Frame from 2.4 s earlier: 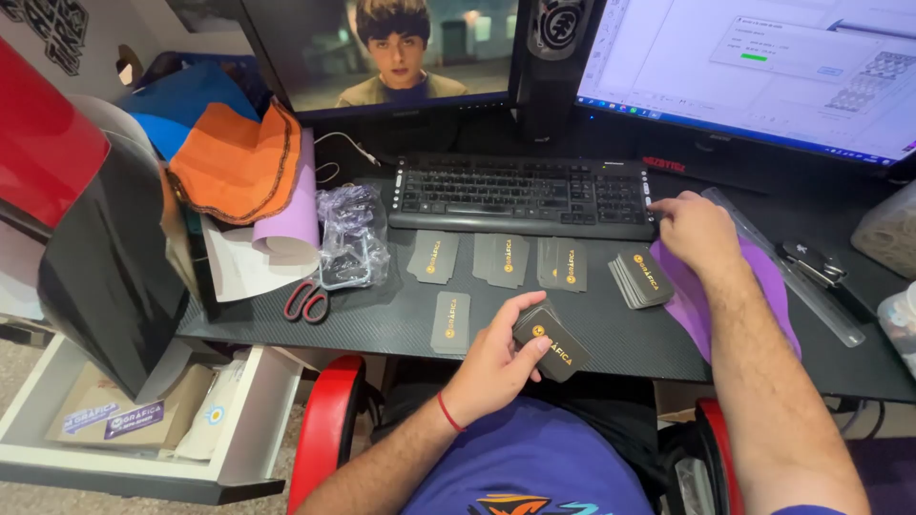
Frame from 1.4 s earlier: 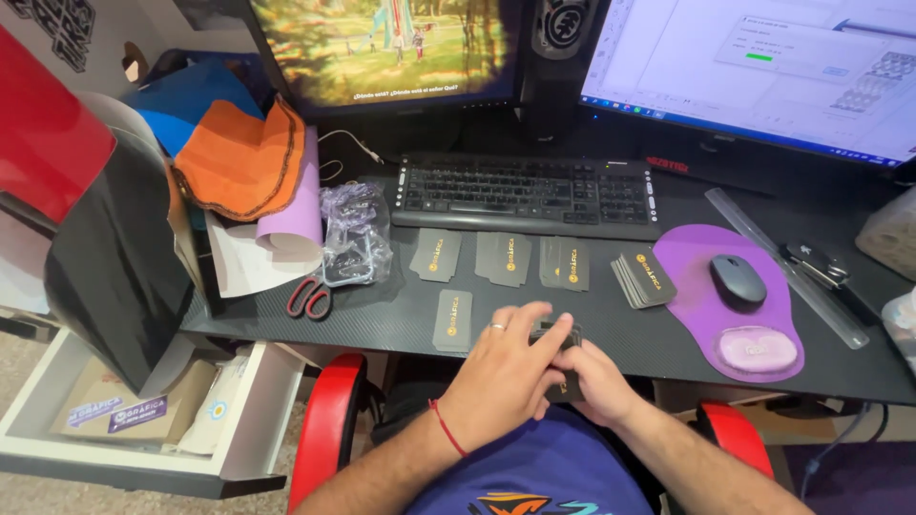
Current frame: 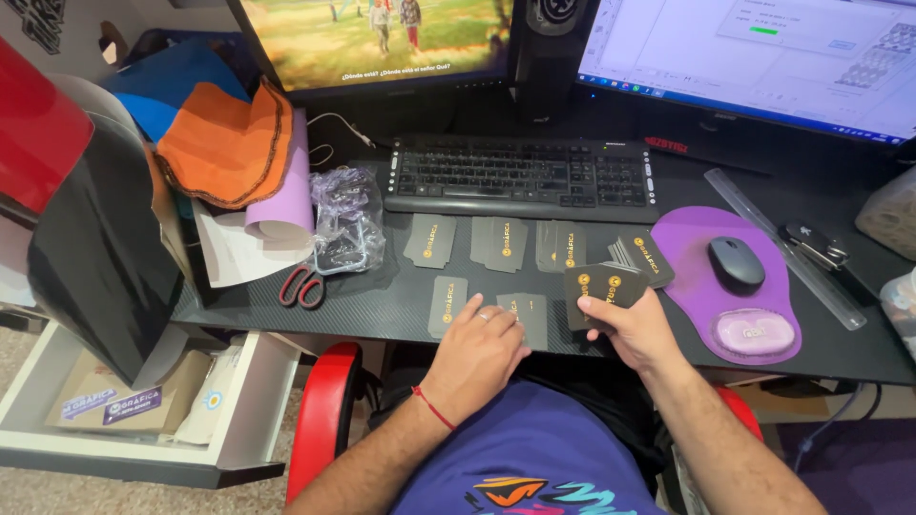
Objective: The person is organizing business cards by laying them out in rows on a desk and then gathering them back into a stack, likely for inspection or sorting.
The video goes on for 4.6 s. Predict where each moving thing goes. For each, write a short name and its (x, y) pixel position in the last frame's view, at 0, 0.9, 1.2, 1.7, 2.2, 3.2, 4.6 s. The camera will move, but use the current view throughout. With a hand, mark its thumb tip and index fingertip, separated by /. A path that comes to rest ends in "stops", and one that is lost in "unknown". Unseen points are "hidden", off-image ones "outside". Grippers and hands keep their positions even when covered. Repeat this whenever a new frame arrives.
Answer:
stack of black business cards: (607, 296) (596, 300) (588, 319) (595, 299) (593, 304) (595, 296) (600, 293)
black business card with gold logo: hidden hidden (549, 322) (533, 331) (530, 324) hidden hidden
left hand: (528, 351)/(519, 327) (530, 306)/(522, 302) (553, 329)/(541, 299) (534, 316)/(533, 301) (530, 308)/(524, 298) (534, 312)/(533, 293) (523, 286)/(523, 273)
right hand: (575, 299)/(585, 284) (569, 309)/(569, 289) (548, 337)/(554, 321) (575, 307)/(568, 282) (565, 314)/(569, 291) (572, 302)/(567, 275) (582, 298)/(575, 271)

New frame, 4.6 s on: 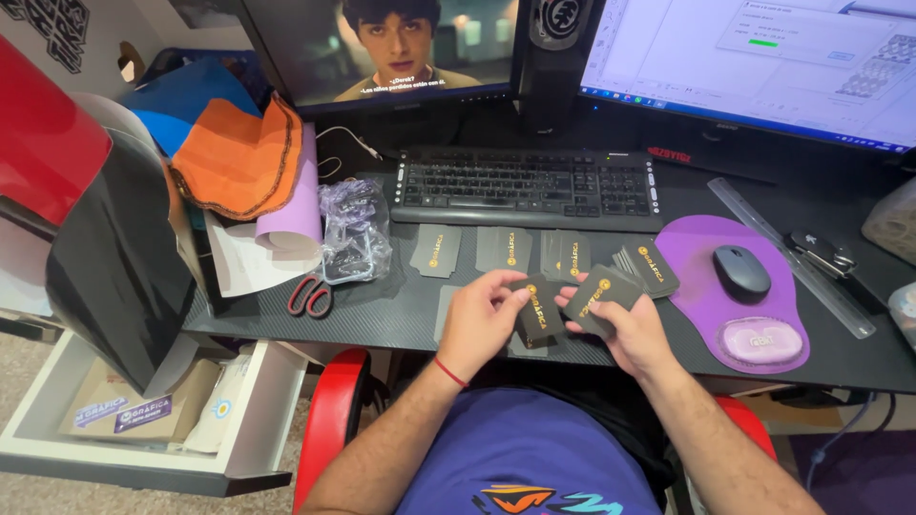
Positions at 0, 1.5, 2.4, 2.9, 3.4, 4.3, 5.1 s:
stack of black business cards: (603, 300) (602, 307) (589, 317) (595, 320) (604, 302) (600, 311) (591, 336)
left hand: (526, 293)/(526, 281) (542, 311)/(540, 294) (532, 307)/(532, 296) (552, 315)/(551, 302) (532, 315)/(528, 303) (554, 327)/(535, 302) (544, 335)/(561, 300)
right hand: (585, 305)/(577, 279) (577, 313)/(573, 288) (564, 327)/(569, 311) (558, 333)/(564, 315) (585, 305)/(580, 278) (575, 316)/(580, 296) (596, 303)/(565, 325)

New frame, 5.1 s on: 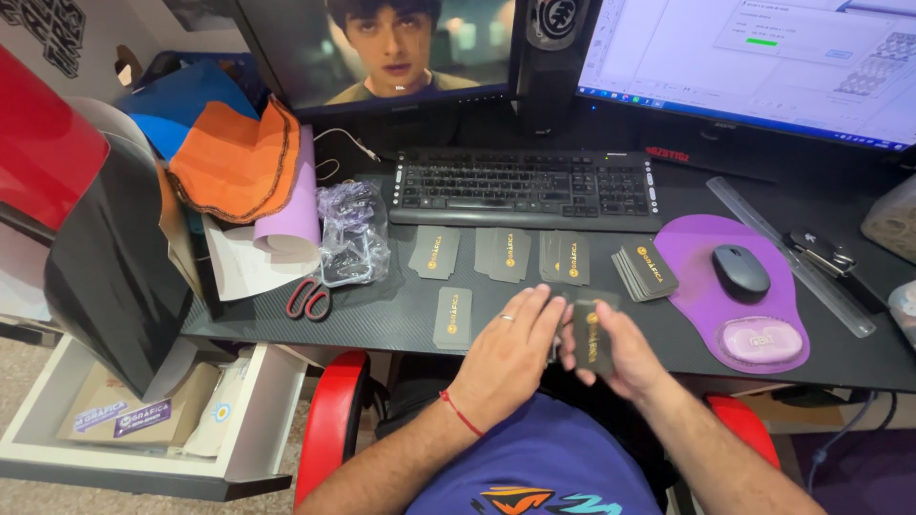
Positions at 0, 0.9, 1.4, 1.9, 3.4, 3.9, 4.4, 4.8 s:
stack of black business cards: (591, 336) (574, 389) (576, 387) (579, 325) (599, 307) (600, 306) (599, 304) (580, 320)
small pile of business cards: (452, 318) (452, 318) (452, 318) (452, 318) (453, 299) (425, 293) (417, 316) (417, 316)
black business card with gold logo: hidden hidden hidden hidden (523, 326) (523, 326) (493, 319) (486, 310)
left hand: (544, 336)/(560, 301) (562, 414)/(594, 322) (562, 397)/(595, 325) (559, 342)/(543, 290) (467, 318)/(449, 307) (454, 313)/(443, 290) (518, 365)/(509, 336) (527, 343)/(511, 308)
right hand: (596, 304)/(565, 325) (556, 376)/(549, 364) (547, 367)/(537, 357) (550, 347)/(552, 333) (575, 317)/(573, 299) (580, 313)/(575, 296) (578, 313)/(580, 292) (540, 337)/(546, 320)

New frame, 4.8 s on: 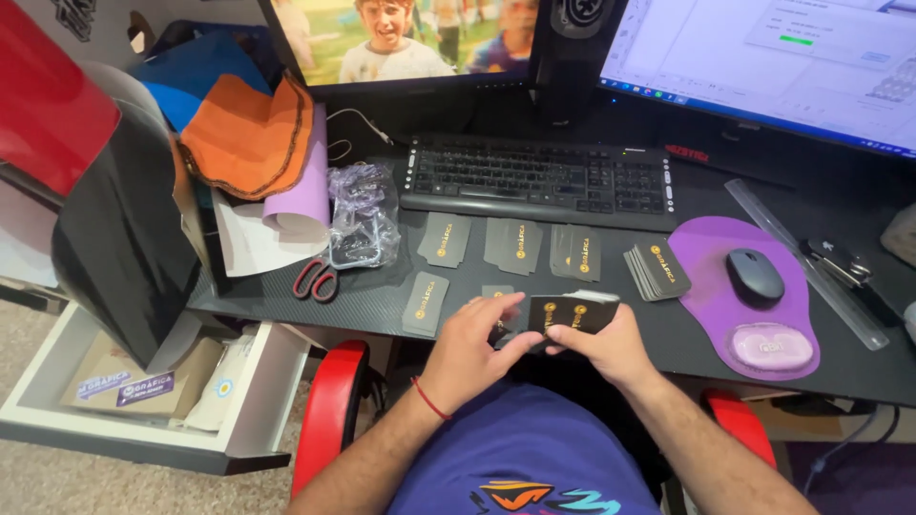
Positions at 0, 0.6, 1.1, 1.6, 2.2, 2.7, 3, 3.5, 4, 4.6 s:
stack of black business cards: (590, 316) (583, 296) (578, 309) (584, 310) (582, 307) (586, 319) (585, 310) stops
black business card with gold logo: (545, 316) (503, 305) (507, 315) hidden hidden hidden hidden hidden hidden hidden
black business card with gold logo: hidden hidden hidden (534, 316) (510, 315) hidden hidden hidden hidden hidden
black business card with gold logo: hidden hidden hidden hidden hidden (547, 321) (534, 318) (511, 310) (511, 315) hidden
left hand: (536, 336)/(522, 300) (504, 309)/(494, 272) (506, 318)/(502, 304) (531, 317)/(527, 302) (504, 316)/(498, 288) (549, 336)/(539, 316) (531, 318)/(526, 314) (508, 312)/(498, 278) (510, 314)/(500, 282) (520, 310)/(510, 297)
right hand: (548, 330)/(555, 314) (564, 303)/(559, 278) (555, 318)/(558, 300) (555, 322)/(556, 303) (562, 315)/(561, 293) (554, 339)/(558, 325) (562, 319)/(559, 295) (567, 312)/(564, 292) (557, 316)/(559, 300) (557, 320)/(552, 294)

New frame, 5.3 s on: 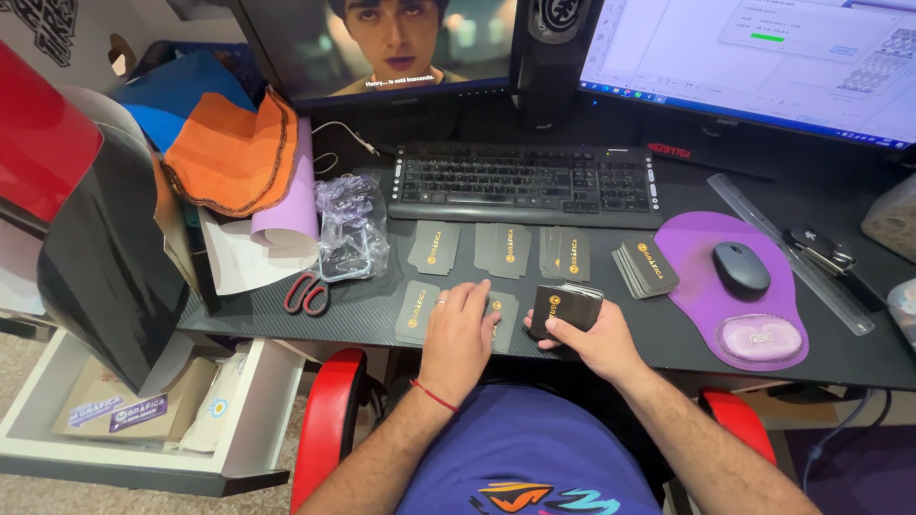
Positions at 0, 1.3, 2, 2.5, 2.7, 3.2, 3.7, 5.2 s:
left hand: (495, 314)/(487, 284) (501, 313)/(498, 290) (520, 321)/(514, 305) (497, 314)/(495, 289) (503, 311)/(500, 297) (528, 325)/(520, 322) (501, 313)/(495, 290) (508, 311)/(495, 281)

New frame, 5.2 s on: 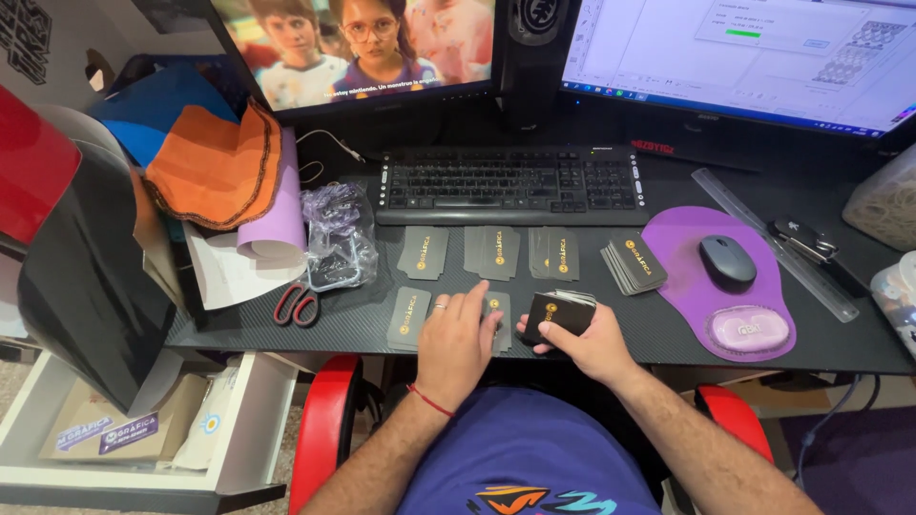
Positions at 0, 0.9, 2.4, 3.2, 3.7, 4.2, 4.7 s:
stack of black business cards: (561, 316) (576, 311) (579, 317) (595, 296) (587, 306) (606, 293) (600, 293)
black business card with gold logo: hidden hidden (551, 315) (533, 325) (531, 316) (522, 313) hidden
left hand: (499, 313)/(485, 284) (502, 316)/(492, 293) (545, 323)/(523, 286) (535, 318)/(524, 308) (542, 334)/(537, 335) (540, 354)/(545, 346) (524, 343)/(530, 342)
right hand: (535, 327)/(532, 305) (551, 312)/(545, 300) (551, 332)/(552, 315) (574, 300)/(575, 274) (562, 310)/(572, 299) (592, 282)/(585, 273) (584, 295)/(580, 270)

